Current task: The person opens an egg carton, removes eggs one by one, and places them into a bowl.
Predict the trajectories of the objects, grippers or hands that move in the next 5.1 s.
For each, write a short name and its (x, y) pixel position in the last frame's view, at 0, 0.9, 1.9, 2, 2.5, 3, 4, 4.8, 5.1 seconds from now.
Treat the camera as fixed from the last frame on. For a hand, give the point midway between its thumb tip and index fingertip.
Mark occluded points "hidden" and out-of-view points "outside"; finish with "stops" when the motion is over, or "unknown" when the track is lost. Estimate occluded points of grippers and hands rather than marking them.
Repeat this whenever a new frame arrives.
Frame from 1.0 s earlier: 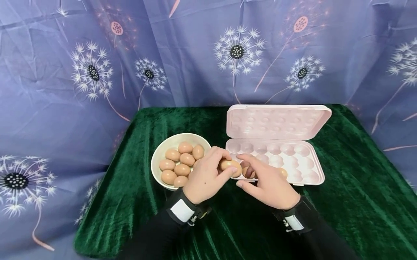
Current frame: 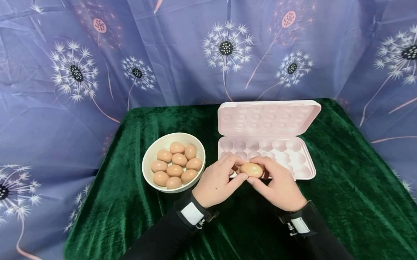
brown egg: (251, 170) (286, 169) hidden hidden hidden hidden (285, 170) stops
brown egg: (189, 176) (189, 176) (189, 176) (189, 176) (189, 176) (186, 173) (217, 174) (260, 173) (292, 168)
left hand: (246, 170) (231, 168) (192, 167) (190, 168) (193, 170) (188, 173) (223, 171) (232, 173) (213, 165)
right hand: (253, 170) (284, 168) (276, 155) (274, 155) (271, 159) (270, 159) (240, 174) (261, 174) (290, 169)

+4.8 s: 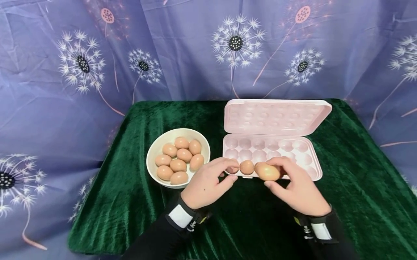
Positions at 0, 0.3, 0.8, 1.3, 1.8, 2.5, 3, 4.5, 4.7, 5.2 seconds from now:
brown egg: (269, 173) (301, 169) (312, 168) (309, 170) hidden hidden hidden (309, 171) stops
brown egg: (179, 178) hidden hidden hidden hidden (186, 174) (189, 173) (225, 171) stops
left hand: (240, 171) (220, 163) (204, 160) (198, 161) (188, 167) (188, 175) (193, 174) (230, 171) (234, 171) (228, 169)
right hand: (269, 174) (298, 169) (310, 166) (308, 166) (296, 158) (284, 159) (279, 161) (231, 172) (228, 174) (231, 167)

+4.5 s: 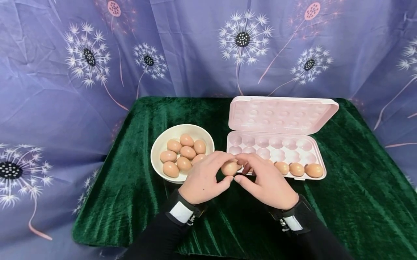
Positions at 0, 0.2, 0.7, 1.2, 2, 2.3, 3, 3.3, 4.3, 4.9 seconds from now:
brown egg: (230, 168) (232, 168) (232, 166) (249, 148) (235, 151) stops
brown egg: (171, 169) (171, 169) (171, 169) hidden hidden (177, 172) (181, 172) (184, 166) (224, 170) (250, 148)
left hand: (235, 168) (239, 168) (233, 166) (191, 153) (180, 163) (183, 170) (185, 172) (193, 161) (231, 165) (205, 156)
right hand: (236, 169) (234, 171) (236, 164) (251, 145) (239, 148) (245, 145) (250, 146) (249, 147) (225, 172) (250, 149)

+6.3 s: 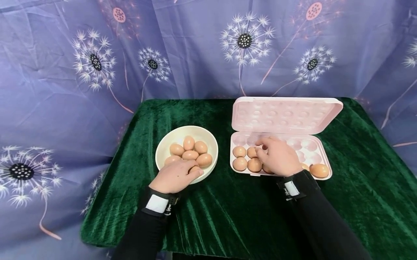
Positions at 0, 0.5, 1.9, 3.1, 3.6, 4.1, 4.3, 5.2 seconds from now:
brown egg: (195, 171) (200, 169) (269, 150) stops
brown egg: (204, 160) (204, 160) (204, 160) (204, 160) (205, 164) (206, 152) (215, 157) (239, 169)
left hand: (202, 173) (209, 172) (209, 157) (209, 162) (207, 161) (206, 152) (214, 154) (238, 166)
right hand: (259, 147) (243, 159) (267, 150) (275, 146) (272, 147) (259, 153) (245, 160) (236, 172)

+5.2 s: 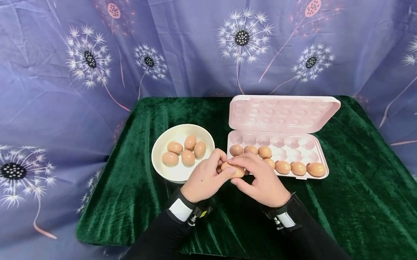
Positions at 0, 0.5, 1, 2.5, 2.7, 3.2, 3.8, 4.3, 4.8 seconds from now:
brown egg: (233, 170) (239, 168) (279, 147) (280, 154) stops
brown egg: (170, 159) (170, 159) hidden (184, 166) (186, 162) (213, 171) (230, 180) (250, 169) (294, 149)
left hand: (233, 166) (214, 154) (183, 152) (191, 164) (192, 158) (217, 166) (231, 173) (206, 151) (203, 156)
right hand: (231, 172) (241, 167) (278, 146) (288, 145) (288, 143) (246, 165) (228, 180) (249, 167) (293, 147)

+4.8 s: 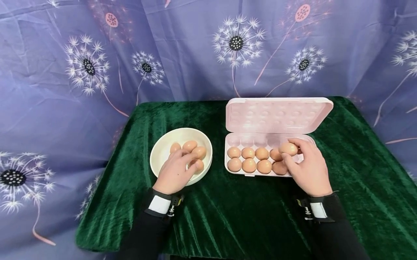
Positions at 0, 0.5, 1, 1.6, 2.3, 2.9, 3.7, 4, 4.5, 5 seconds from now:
brown egg: (197, 166) (197, 166) (198, 165) (196, 161) (229, 172) (245, 177) (305, 153) (316, 154) (307, 155) (306, 155)
left hand: (201, 158) (204, 167) (202, 170) (204, 160) (231, 171) (243, 175) (208, 148) (199, 144) (203, 155) (204, 159)
right hand: (288, 147) (295, 150) (295, 150) (296, 147) (246, 174) (243, 179) (304, 151) (315, 152) (309, 151) (318, 148)

